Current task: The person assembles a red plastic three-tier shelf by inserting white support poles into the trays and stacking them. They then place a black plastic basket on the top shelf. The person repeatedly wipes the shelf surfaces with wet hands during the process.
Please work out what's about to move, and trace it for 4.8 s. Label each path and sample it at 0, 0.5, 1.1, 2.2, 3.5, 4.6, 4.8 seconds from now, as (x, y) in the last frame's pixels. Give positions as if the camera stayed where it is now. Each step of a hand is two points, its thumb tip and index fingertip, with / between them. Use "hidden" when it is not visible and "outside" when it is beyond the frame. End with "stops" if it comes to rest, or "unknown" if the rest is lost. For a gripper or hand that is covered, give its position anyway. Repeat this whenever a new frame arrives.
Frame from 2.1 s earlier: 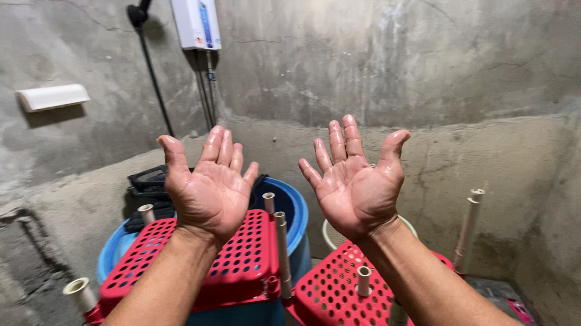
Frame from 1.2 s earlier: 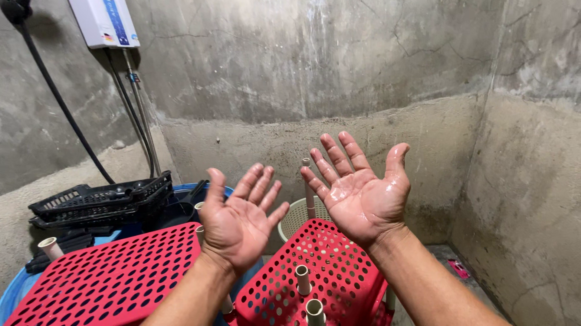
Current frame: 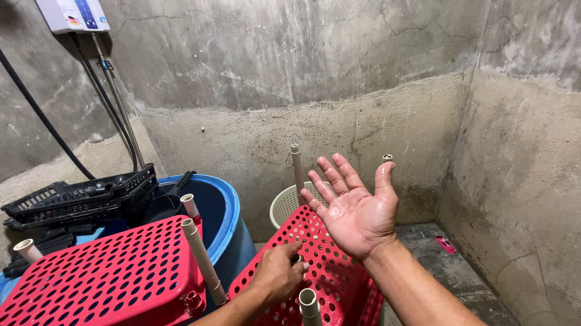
short white plastic tube: (300, 266) (301, 245) (257, 207) (141, 288) (139, 325) (165, 320) (162, 324)
left hand: (305, 264)/(298, 241) (303, 242)/(298, 227) (247, 200)/(252, 201) (158, 266)/(167, 252) outside/(160, 271) outside/(178, 279) outside/(173, 281)
right hand: (394, 160)/(332, 154) (307, 229)/(310, 199) (267, 219)/(270, 193) (168, 282)/(180, 281) (168, 317)/(167, 303) (193, 281)/(203, 316) (190, 285)/(192, 313)

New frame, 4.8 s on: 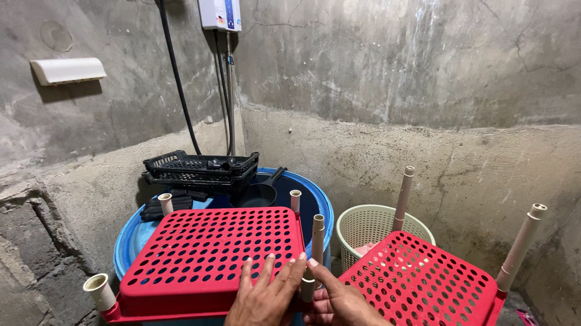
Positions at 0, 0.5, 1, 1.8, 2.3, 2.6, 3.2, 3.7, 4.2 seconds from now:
short white plastic tube: (308, 286) (303, 279) (307, 274) (285, 283) stops
left hand: (288, 301)/(300, 255) (245, 319)/(261, 253) (190, 280)/(166, 207) (167, 296)/(131, 227) outside/(55, 212) outside/(81, 219) outside/(119, 185) outside/(99, 211) (152, 325)/(108, 241)
right hand: (314, 263)/(307, 289) (309, 255)/(304, 288) (313, 248)/(320, 281) (307, 251)/(337, 235) (356, 214)/(303, 207) (341, 211)/(292, 208) (355, 193)/(301, 189) (343, 211)/(300, 203) (280, 308)/(307, 246)

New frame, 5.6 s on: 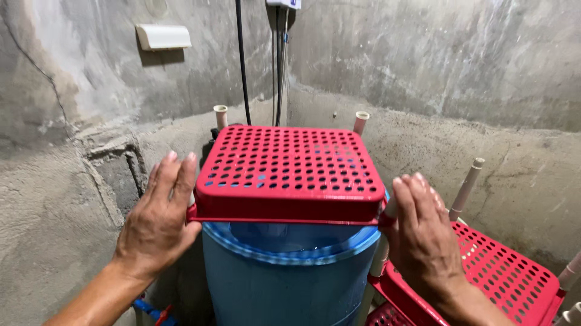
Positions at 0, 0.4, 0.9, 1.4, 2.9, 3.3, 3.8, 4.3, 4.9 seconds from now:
short white plastic tube: (391, 205) (484, 163) outside outside outside outside outside outside outside
red perforated plastic tray: (290, 168) (335, 139) (509, 155) (571, 184) (570, 199) (568, 203) (544, 200) (538, 199) (535, 199)
left hand: (198, 216)/(190, 156) (227, 204)/(224, 114) (433, 243)/(559, 129) (553, 286)/outside outside outside (519, 319)/(516, 238) (527, 321)/(549, 242) (511, 323)/(550, 246)
right hand: (387, 221)/(400, 182) (457, 193)/(487, 130) outside outside outside outside outside outside outside

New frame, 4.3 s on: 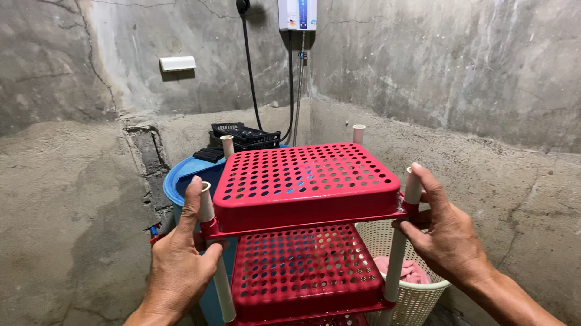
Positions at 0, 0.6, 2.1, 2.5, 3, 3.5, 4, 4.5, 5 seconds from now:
short white plastic tube: (413, 187) (413, 186) (410, 185) (410, 185) (410, 185) (410, 185) (417, 180) (421, 182) (400, 191)
left hand: (223, 242)/(192, 175) (221, 244)/(195, 178) (220, 221)/(208, 218) (213, 222)/(200, 210) (213, 223)/(207, 218) (304, 219)/(284, 178) (407, 213)/(435, 174) (405, 217)/(432, 189) (416, 224)/(435, 185)
right hand: (398, 222)/(415, 164) (399, 225)/(415, 167) (394, 232)/(418, 195) (396, 222)/(415, 187) (403, 217)/(410, 192) (392, 230)/(414, 202) (403, 221)/(409, 212) (405, 222)/(409, 229) (407, 233)/(412, 223)

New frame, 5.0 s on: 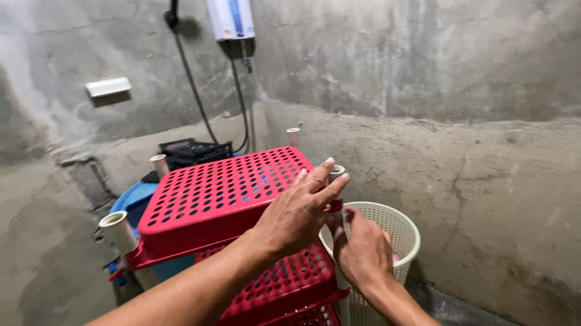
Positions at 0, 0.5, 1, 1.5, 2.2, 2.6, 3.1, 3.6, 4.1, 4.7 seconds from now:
red perforated plastic tray: (231, 193) (231, 193) (231, 193) (237, 191) (248, 194) (231, 194) stops
left hand: (339, 215)/(348, 175) (185, 248)/(166, 191) (102, 281)/(50, 230) (101, 280)/(105, 259) (117, 283)/(117, 266) outside/(48, 180) (16, 160)/(144, 139) (125, 91)/(205, 99) (175, 68)/(235, 80) (219, 78)/(267, 81)
right hand: (338, 223)/(344, 213) (218, 258)/(233, 219) (95, 286)/(100, 228) (69, 254)/(64, 217) (76, 269)/(77, 228) (164, 149)/(148, 151) (296, 114)/(243, 124) (327, 69)/(277, 86) (345, 67)/(303, 81) (354, 86)/(312, 91)

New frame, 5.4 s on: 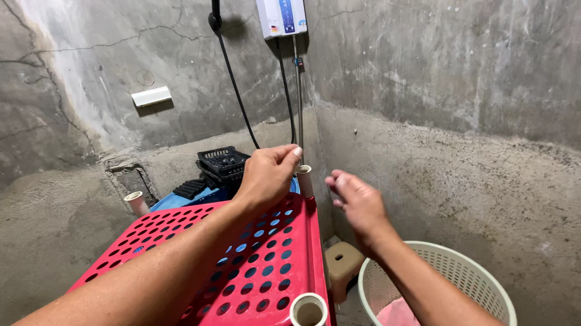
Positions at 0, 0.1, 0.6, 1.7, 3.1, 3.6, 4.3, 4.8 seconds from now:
red perforated plastic tray: (213, 263) (213, 263) (219, 259) (209, 262) (195, 273) stops
left hand: (294, 152)/(295, 152) (304, 157)/(304, 156) (311, 164)/(311, 163) (315, 169)/(313, 167) outside/(97, 115) outside outside outside/(45, 157)
right hand: (340, 178)/(331, 172) (328, 210)/(324, 192) (316, 212)/(309, 198) (314, 217)/(309, 206) (144, 178)/(236, 74) (83, 211)/outside (154, 159)/(95, 125) (78, 119)/(92, 118)

